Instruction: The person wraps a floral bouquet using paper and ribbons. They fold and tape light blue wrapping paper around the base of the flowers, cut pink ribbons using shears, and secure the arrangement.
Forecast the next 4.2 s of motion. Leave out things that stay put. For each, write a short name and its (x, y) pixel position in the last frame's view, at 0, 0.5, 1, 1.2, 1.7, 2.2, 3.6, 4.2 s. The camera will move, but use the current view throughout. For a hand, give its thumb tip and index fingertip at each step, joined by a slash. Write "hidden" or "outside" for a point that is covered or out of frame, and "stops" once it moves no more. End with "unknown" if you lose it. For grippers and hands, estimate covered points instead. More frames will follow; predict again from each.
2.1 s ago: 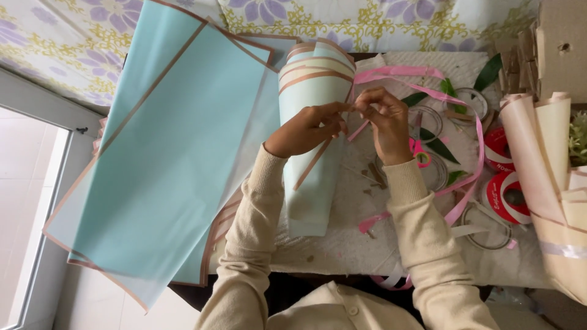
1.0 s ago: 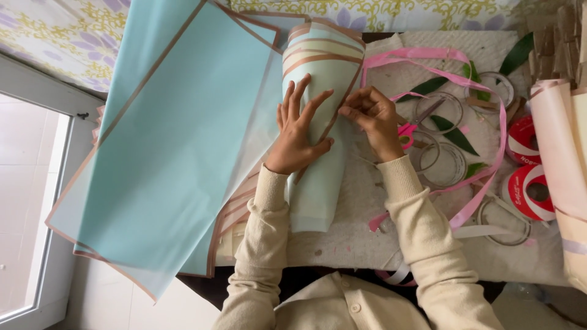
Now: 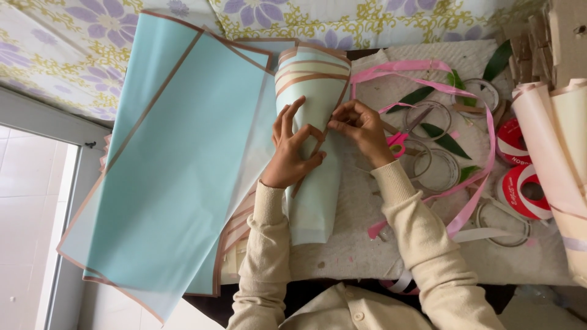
bouquet wrapped in light blue paper: (312, 139) (312, 141) (314, 143) (315, 143) (315, 144) (319, 131) (358, 100) (326, 115)
left hand: (323, 155)/(321, 140) (323, 156)/(321, 142) (324, 156)/(324, 142) (324, 157)/(324, 144) (325, 153)/(330, 145) (308, 114)/(290, 113) (324, 174)/(282, 108) (315, 116)/(287, 101)
right hand: (328, 124)/(335, 113) (321, 134)/(333, 115) (324, 128)/(341, 101) (328, 120)/(345, 101) (331, 111)/(352, 100) (338, 109)/(357, 108) (348, 155)/(362, 98) (332, 130)/(343, 115)

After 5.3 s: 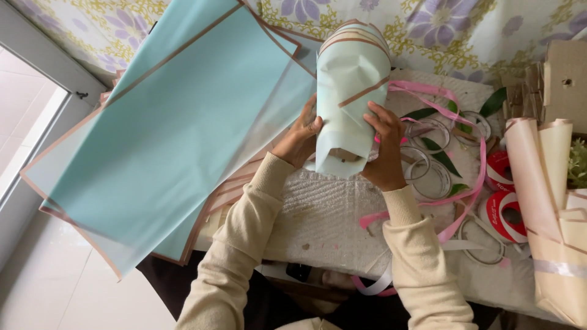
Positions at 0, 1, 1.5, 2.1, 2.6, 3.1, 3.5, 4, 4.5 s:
bouquet wrapped in light blue paper: (350, 99) (357, 99) (355, 97) (358, 94) (353, 93) (351, 94) (344, 92) stops
left hand: (324, 115)/(320, 88) (345, 151)/(341, 97) (353, 164)/(339, 106) (354, 152)/(354, 138) (353, 148)/(354, 139) (352, 150)/(344, 138) (333, 159)/(350, 127) stops
right hand: (341, 150)/(363, 113) (349, 143)/(371, 116) (347, 141)/(370, 115) (347, 142)/(373, 114) (346, 146)/(361, 127) (344, 144)/(375, 145) (346, 167)/(354, 155) (353, 162)/(354, 141) (351, 162)/(352, 143)

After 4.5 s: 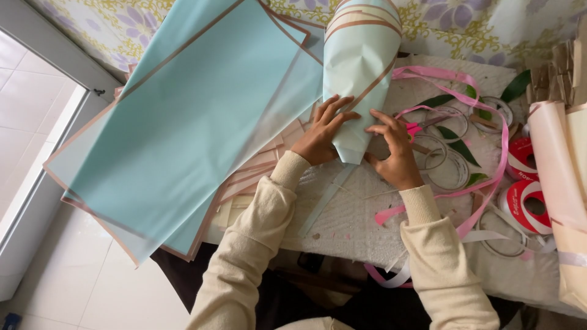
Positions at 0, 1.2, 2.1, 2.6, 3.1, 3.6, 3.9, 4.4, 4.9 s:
bouquet wrapped in light blue paper: (360, 76) (361, 70) (381, 123) (391, 102) (400, 104) (404, 124) (411, 126) (405, 118) (403, 124)
left hand: (342, 150)/(361, 117) (364, 142)/(366, 100) (387, 171)/(405, 56) (402, 115)/(383, 88) (392, 139)/(420, 97) (409, 165)/(419, 133) (410, 166)/(424, 136) (410, 147)/(412, 108) (405, 124)/(405, 98)
right hand: (364, 152)/(366, 131) (368, 137)/(407, 104) (390, 147)/(411, 103) (412, 95)/(427, 63) (430, 92)/(445, 60) (421, 122)/(433, 109) (434, 121)/(443, 117) (437, 168)/(427, 115) (425, 127)/(438, 104)

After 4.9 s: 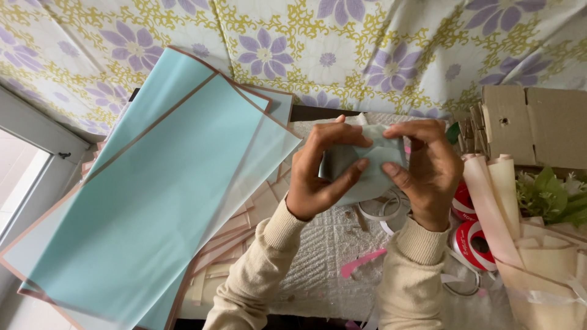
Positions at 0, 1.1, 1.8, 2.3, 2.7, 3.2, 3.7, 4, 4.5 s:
bouquet wrapped in light blue paper: (364, 160) (362, 150) (360, 151) (368, 152) (361, 148) (350, 182) (324, 121) (317, 111) (322, 112)
left hand: (366, 161)/(362, 139) (355, 141)/(373, 125) (362, 139)/(355, 126) (371, 153)/(383, 139) (366, 169)/(369, 135) (368, 260)/(376, 264) (322, 194)/(328, 191) (319, 189)/(318, 183) (386, 205)/(393, 177)
right hand: (384, 161)/(392, 140) (385, 148)/(396, 158) (386, 139)/(391, 146) (392, 137)/(410, 132) (412, 138)/(404, 117) (402, 156)/(365, 154) (340, 124)/(346, 124) (359, 149)/(369, 139) (397, 160)/(398, 157)

